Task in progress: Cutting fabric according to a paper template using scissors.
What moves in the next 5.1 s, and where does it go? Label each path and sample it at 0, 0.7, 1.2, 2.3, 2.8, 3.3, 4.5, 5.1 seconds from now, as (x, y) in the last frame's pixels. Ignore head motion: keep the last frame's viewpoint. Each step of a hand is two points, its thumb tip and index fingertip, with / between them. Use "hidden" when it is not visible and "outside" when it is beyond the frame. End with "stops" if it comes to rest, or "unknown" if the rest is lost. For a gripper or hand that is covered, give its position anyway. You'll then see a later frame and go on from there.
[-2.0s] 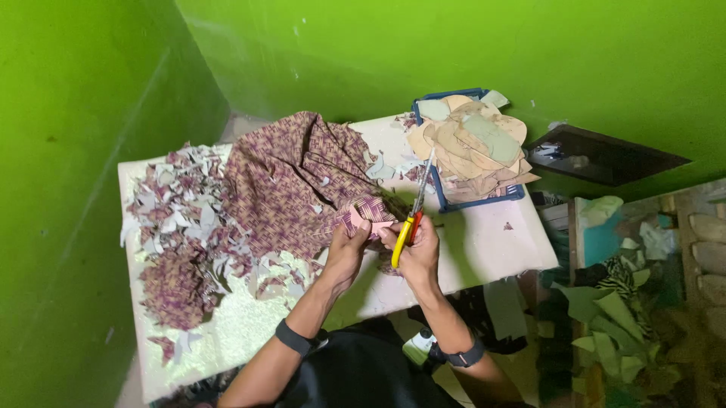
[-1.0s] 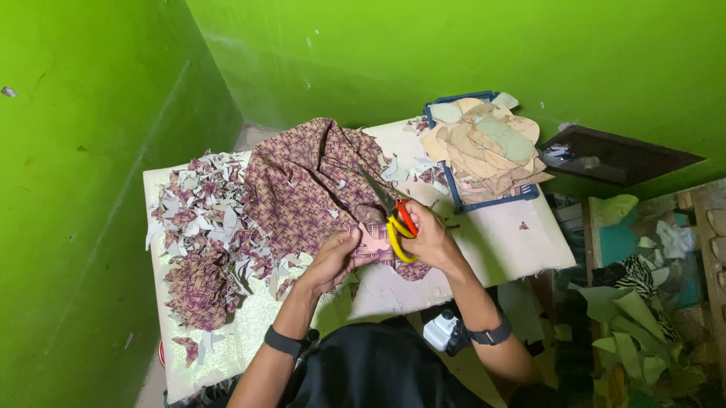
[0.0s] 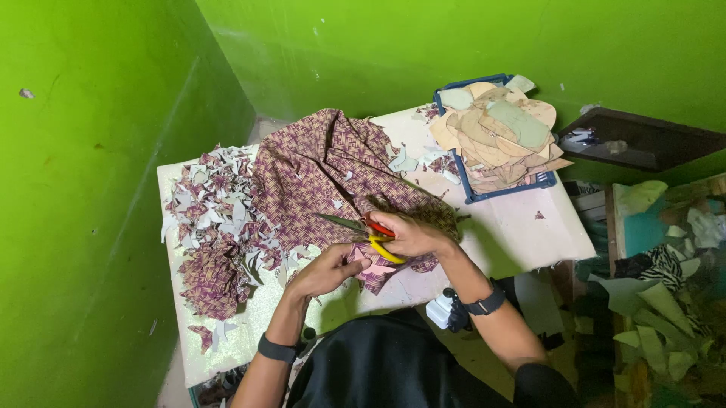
scissors with red and yellow handles: (368, 231) (365, 233) (386, 219) (397, 227) (403, 217) (436, 198) (446, 208) (483, 210)
pink paper template: (361, 261) (372, 270) (386, 263) (375, 250) (375, 236) (387, 222) (397, 232) (424, 196)
large purple patterned fabric: (331, 185) (336, 187) (338, 183) (337, 185) (338, 184) (332, 186) (333, 178) (378, 176)
left hand: (370, 263)/(374, 260) (373, 275)/(373, 268) (385, 267)/(388, 258) (384, 254)/(392, 243) (378, 235)/(382, 225) (388, 224)/(378, 208) (401, 236)/(395, 224) (425, 202)/(413, 196)
right hand: (369, 254)/(372, 236) (379, 247)/(370, 226) (394, 236)/(399, 213) (399, 250)/(399, 238) (405, 242)/(416, 225) (400, 220)/(417, 206) (420, 225)/(434, 216) (472, 219)/(474, 216)

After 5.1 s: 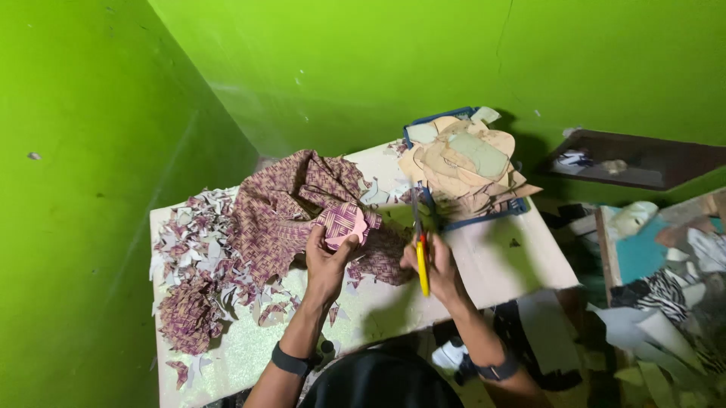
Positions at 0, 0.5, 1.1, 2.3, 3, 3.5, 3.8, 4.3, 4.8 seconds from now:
scissors with red and yellow handles: (420, 240) (426, 265) (442, 254) (398, 190) (408, 156) (410, 239) (389, 239) (366, 233) (366, 231)
pink paper template: (354, 230) (387, 226) (364, 238) (327, 268) (349, 211) (349, 189) (332, 185) (336, 203) (337, 206)
large purple patterned fabric: (306, 213) (366, 204) (372, 199) (271, 226) (303, 193) (320, 184) (313, 180) (305, 192) (306, 193)
left hand: (354, 235)/(344, 230) (389, 233)/(364, 221) (364, 249)/(348, 234) (324, 276)/(320, 268) (349, 217)/(342, 214) (348, 196)/(339, 194) (332, 191)/(318, 200) (336, 211)/(325, 211) (339, 213)/(326, 220)
right hand: (409, 250)/(412, 246) (433, 275)/(422, 289) (431, 281)/(434, 275) (384, 217)/(395, 204) (401, 178)/(412, 164) (410, 238)/(403, 246) (391, 249)/(387, 259) (369, 241)/(371, 258) (371, 239)/(366, 255)

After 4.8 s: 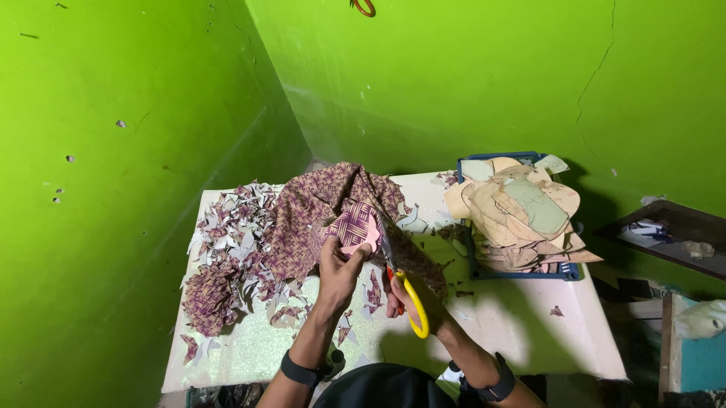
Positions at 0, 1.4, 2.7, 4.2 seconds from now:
scissors with red and yellow handles: (392, 267) (398, 274) (408, 288) (428, 312)
pink paper template: (368, 238) (364, 240) (364, 260) (353, 310)
large purple patterned fabric: (340, 219) (338, 219) (334, 224) (306, 231)
left hand: (368, 246)/(354, 249) (362, 249)/(352, 248) (362, 269)/(359, 254) (338, 310)/(348, 291)
right hand: (395, 278)/(388, 292) (402, 290)/(405, 306) (421, 307)/(414, 307) (460, 332)/(448, 320)

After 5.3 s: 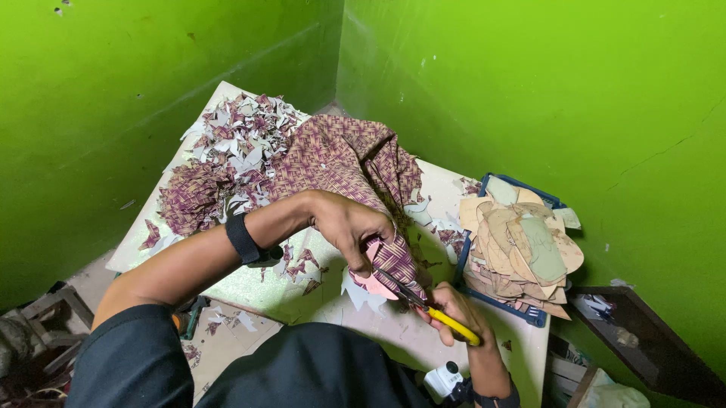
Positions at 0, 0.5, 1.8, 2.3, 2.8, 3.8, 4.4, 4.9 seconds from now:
scissors with red and yellow handles: (424, 306) (424, 305) (420, 301) (413, 297) (401, 293) (371, 245) (335, 238) (345, 242)
pink paper template: (374, 280) (382, 281) (389, 283) (397, 271) (395, 266) (312, 242) (277, 228) (290, 236)
large purple patterned fabric: (349, 181) (351, 182) (352, 179) (349, 183) (353, 182) (362, 219) stops
left hand: (361, 279)/(376, 272) (369, 277)/(386, 270) (379, 286)/(388, 272) (385, 275)/(395, 250) (391, 275)/(396, 255) (294, 246)/(301, 169) (256, 223)/(269, 187) (274, 233)/(286, 204)
right hand: (432, 320)/(426, 316) (433, 312)/(427, 308) (416, 309)/(413, 308) (433, 325)/(402, 309) (420, 324)/(387, 305) (328, 265)/(351, 246) (295, 237)/(315, 234) (306, 240)/(325, 241)

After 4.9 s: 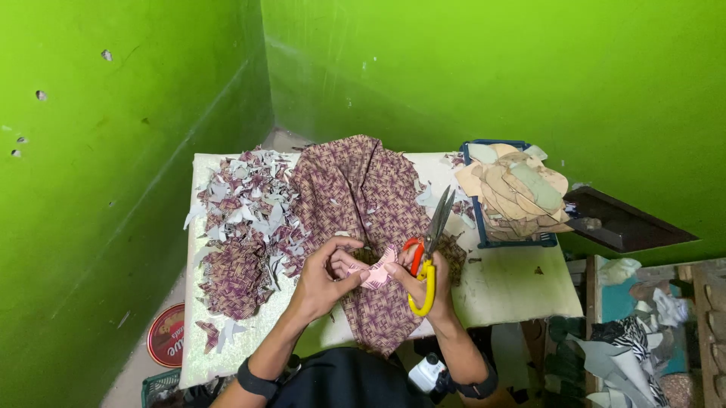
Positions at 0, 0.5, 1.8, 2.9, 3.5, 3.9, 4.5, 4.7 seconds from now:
scissors with red and yellow handles: (427, 256) (414, 258) (408, 265) (409, 290) (456, 283) (458, 278) (407, 305) (407, 309)
pink paper template: (377, 272) (375, 276) (372, 289) (340, 248) (379, 265) (379, 259) (359, 240) (369, 241)
left hand: (365, 276)/(361, 246) (372, 276)/(376, 268) (375, 284)/(375, 288) (349, 256)/(342, 248) (388, 279)/(383, 267) (389, 275)/(382, 258) (372, 251)/(359, 234) (383, 252)/(372, 236)
right hand: (389, 269)/(408, 263) (384, 269)/(400, 262) (384, 274)/(399, 266) (394, 303)/(400, 291) (402, 291)/(419, 284) (406, 286)/(427, 279) (413, 336)/(389, 303) (408, 345)/(387, 304)

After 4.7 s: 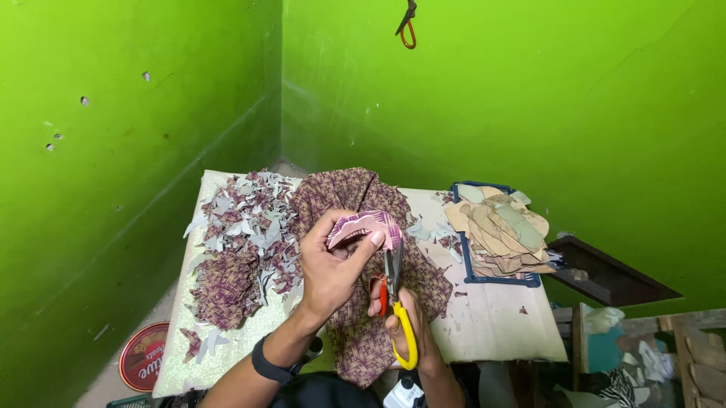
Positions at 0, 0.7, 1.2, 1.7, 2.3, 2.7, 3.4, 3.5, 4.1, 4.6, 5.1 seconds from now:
scissors with red and yellow handles: (394, 297) (401, 278) (403, 275) (400, 271) (399, 274) (399, 269) (429, 265) (426, 265) (393, 285) (395, 283) (399, 287)
pink paper template: (365, 226) (376, 214) (375, 213) (373, 213) (375, 224) (377, 228) (377, 256) (374, 252) (373, 233) stops
left hand: (377, 236)/(368, 222) (387, 224)/(378, 212) (385, 224)/(379, 211) (383, 223)/(378, 212) (385, 238)/(381, 221) (385, 244)/(382, 229) (380, 266)/(379, 259) (378, 262)/(378, 253) (377, 242)/(376, 228) (379, 243)/(380, 231) (380, 248)/(382, 239)
right hand: (394, 323)/(375, 297) (400, 307)/(386, 288) (403, 301)/(392, 287) (392, 289)/(391, 289) (394, 297)/(390, 293) (407, 304)/(386, 285) (393, 268)/(408, 264) (390, 269)/(405, 267) (396, 307)/(378, 294) (401, 305)/(383, 294) (400, 309)/(391, 301)

